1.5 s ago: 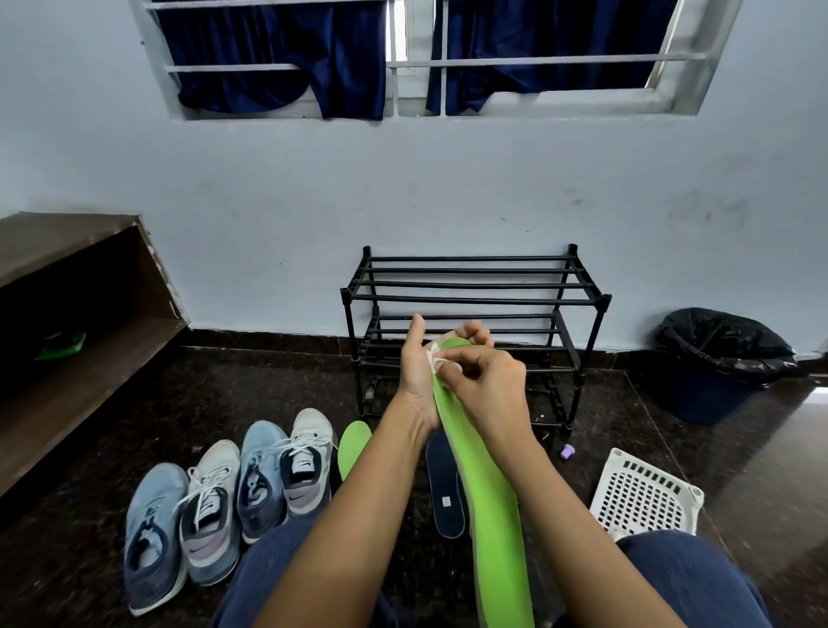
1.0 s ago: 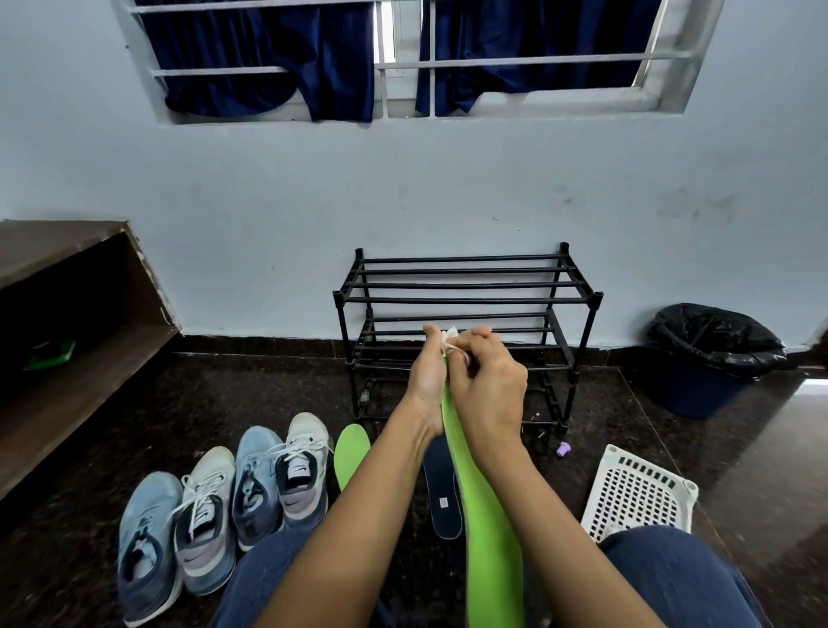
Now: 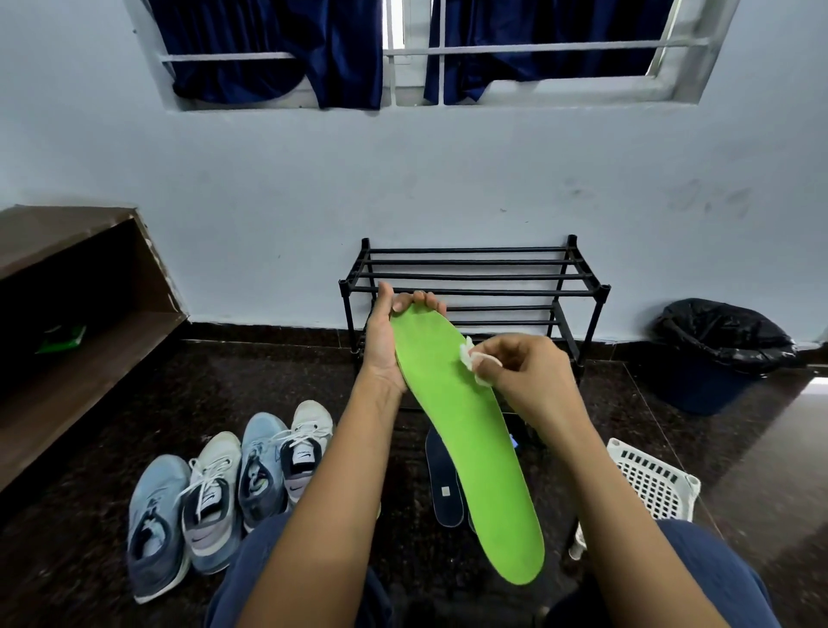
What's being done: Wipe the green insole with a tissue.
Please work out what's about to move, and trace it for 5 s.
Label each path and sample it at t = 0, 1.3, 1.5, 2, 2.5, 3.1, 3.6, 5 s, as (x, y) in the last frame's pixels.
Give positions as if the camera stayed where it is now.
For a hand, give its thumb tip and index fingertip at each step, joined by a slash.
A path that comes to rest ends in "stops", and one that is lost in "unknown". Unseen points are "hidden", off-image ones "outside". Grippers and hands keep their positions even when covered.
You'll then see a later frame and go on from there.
green insole: (471, 434) (403, 483) (395, 475) (390, 452) (406, 437) (402, 460) stops
green insole: (372, 491) (372, 491) (372, 491) (372, 491) (372, 491) (372, 491) (372, 491) (386, 377)
crumpled white tissue: (474, 357) (354, 428) (366, 450) (398, 428) (416, 421) (410, 444) (385, 451) (380, 399)
left hand: (389, 277)/(405, 311) (367, 368)/(382, 350) (359, 348)/(375, 343) (358, 356)/(376, 349) (345, 404)/(360, 408) (348, 464)/(353, 465) (347, 474)/(348, 473) (321, 373)/(328, 373)
right hand: (474, 359)/(470, 357) (363, 430)/(353, 428) (370, 449)/(360, 450) (399, 432)/(398, 427) (419, 422)/(416, 420) (410, 443)/(408, 446) (387, 451)/(386, 454) (389, 401)/(382, 401)

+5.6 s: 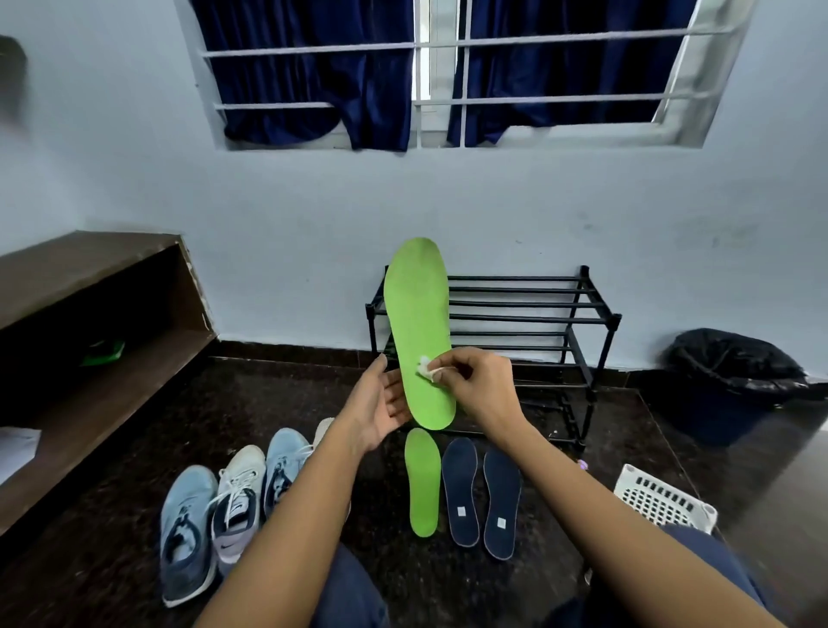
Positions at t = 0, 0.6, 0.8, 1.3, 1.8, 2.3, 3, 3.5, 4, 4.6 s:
green insole: (420, 331) (404, 334) (406, 328) (391, 327) (397, 321) (416, 330) (414, 326) (398, 323) (391, 319) (404, 317)
crumpled white tissue: (427, 370) (411, 386) (408, 392) (406, 391) (403, 382) (418, 387) (415, 371) (409, 381) (415, 382) (424, 382)
left hand: (386, 358)/(417, 375) (379, 325)/(447, 344) (378, 322)/(449, 344) (374, 318)/(436, 334) (399, 316)/(439, 325) (419, 324)/(456, 334) (420, 323)/(451, 330) (405, 318)/(436, 325) (404, 319)/(431, 326) (408, 320)/(442, 329)
right hand: (440, 375)/(431, 368) (425, 392)/(413, 373) (427, 401)/(410, 384) (422, 401)/(405, 364) (417, 390)/(405, 382) (422, 395)/(415, 382) (422, 379)/(415, 366) (412, 386)/(409, 375) (410, 383)/(422, 386) (417, 382)/(431, 400)

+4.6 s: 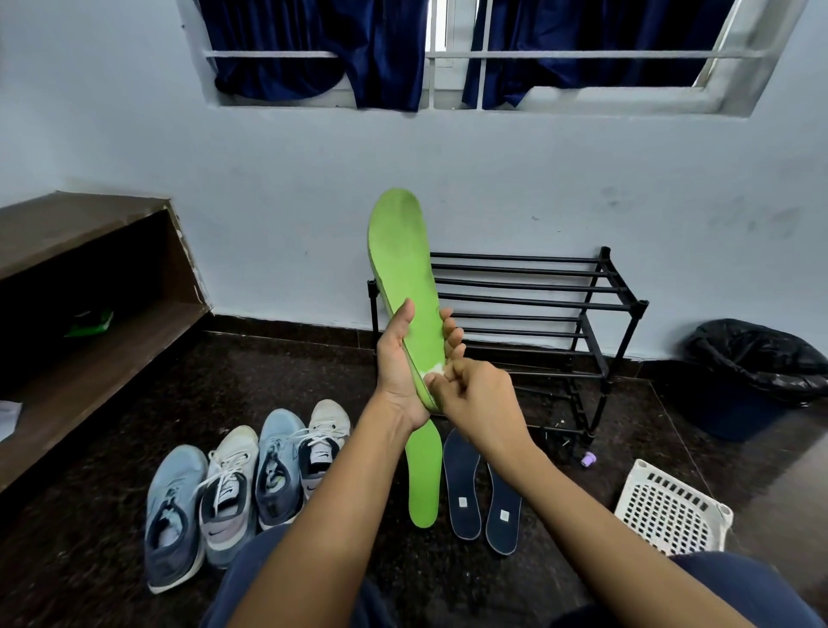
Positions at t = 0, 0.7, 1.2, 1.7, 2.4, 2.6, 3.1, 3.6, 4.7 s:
green insole: (411, 297) (409, 288) (415, 301) (408, 302) (398, 301) (410, 304) (411, 300) (402, 299) (391, 291)
crumpled white tissue: (435, 373) (434, 374) (430, 369) (423, 385) (423, 379) (425, 367) (415, 379) (425, 390) (430, 385)
left hand: (419, 301)/(457, 312) (416, 297)/(457, 312) (419, 300)/(462, 320) (411, 297)/(454, 316) (405, 299)/(452, 314) (416, 300)/(461, 315) (413, 296)/(458, 312) (399, 298)/(452, 313) (387, 295)/(440, 310)
right hand: (427, 372)/(443, 394) (429, 373)/(441, 392) (425, 371)/(440, 394) (418, 384)/(433, 405) (417, 375)/(427, 386) (420, 369)/(430, 381) (410, 376)/(416, 381) (419, 385)/(439, 403) (423, 382)/(435, 394)

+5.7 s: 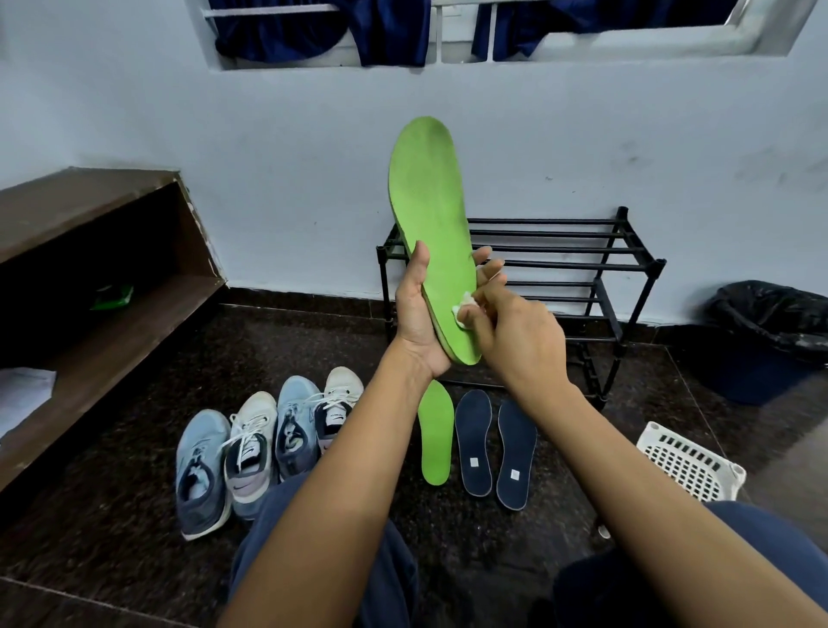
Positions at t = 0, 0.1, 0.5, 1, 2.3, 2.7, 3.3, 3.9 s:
green insole: (437, 240) (432, 235) (432, 237) (413, 240) (434, 254) (395, 251) (408, 273) (410, 279)
crumpled white tissue: (463, 309) (456, 328) (461, 326) (426, 353) (437, 322) (424, 350) (428, 343) (433, 349)
left hand: (449, 243)/(498, 261) (438, 242)/(492, 257) (439, 246)/(489, 263) (420, 246)/(470, 256) (432, 244)/(480, 265) (400, 241)/(442, 255) (412, 258)/(451, 273) (410, 255)/(461, 273)
right hand: (463, 301)/(474, 299) (449, 325)/(464, 336) (459, 318)/(470, 318) (417, 348)/(432, 359) (441, 322)/(434, 312) (424, 347)/(417, 339) (431, 343)/(424, 334) (434, 350)/(426, 342)

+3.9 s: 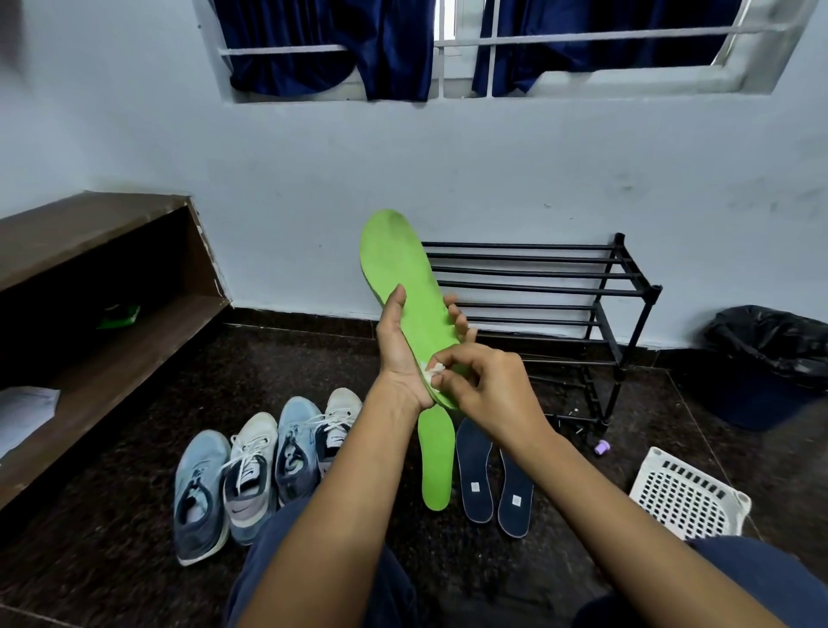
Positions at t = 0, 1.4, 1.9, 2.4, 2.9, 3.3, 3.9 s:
green insole: (411, 306) (438, 285) (462, 295) (460, 302) (454, 288) (434, 285) (441, 281)
crumpled white tissue: (433, 374) (436, 372) (453, 355) (461, 350) (456, 359) (442, 376) (449, 365)
left hand: (412, 283)/(461, 300) (451, 281)/(486, 287) (461, 296)/(505, 305) (465, 296)/(503, 312) (447, 289)/(489, 300) (444, 281)/(480, 288) (452, 283)/(489, 288)
right hand: (434, 375)/(427, 368) (435, 371)/(431, 365) (451, 360)/(446, 353) (459, 355)/(454, 350) (457, 363)/(450, 359) (440, 379)/(437, 380) (443, 368)/(444, 363)

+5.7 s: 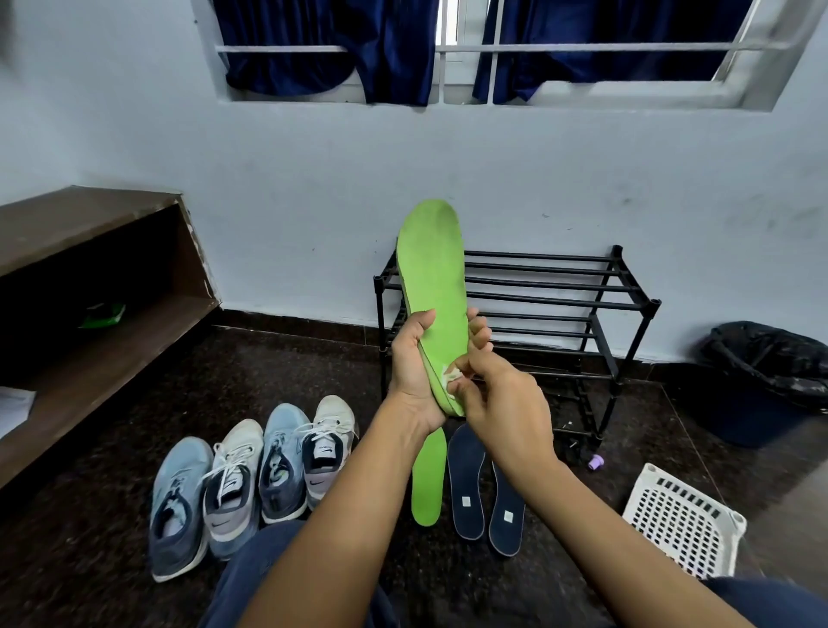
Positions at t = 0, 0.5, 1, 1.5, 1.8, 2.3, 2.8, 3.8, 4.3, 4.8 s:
crumpled white tissue: (452, 377) (447, 389) (451, 386) (460, 379) (449, 392) (458, 378) (465, 375) (440, 394) (449, 367) (434, 391)
left hand: (441, 311)/(482, 312) (443, 293)/(476, 308) (442, 308)/(480, 320) (450, 312)/(488, 321) (432, 301)/(474, 310) (441, 309)/(482, 319) (450, 315)/(491, 321) (441, 291)/(477, 305) (455, 310)/(495, 322) (428, 294)/(474, 307)
right hand: (455, 380)/(451, 373) (441, 397)/(440, 394) (445, 396)/(443, 391) (462, 380)/(461, 375) (443, 398)/(444, 400) (453, 384)/(452, 381) (467, 374)/(465, 369) (440, 395)/(433, 390) (450, 373)/(445, 364) (436, 391)/(431, 384)

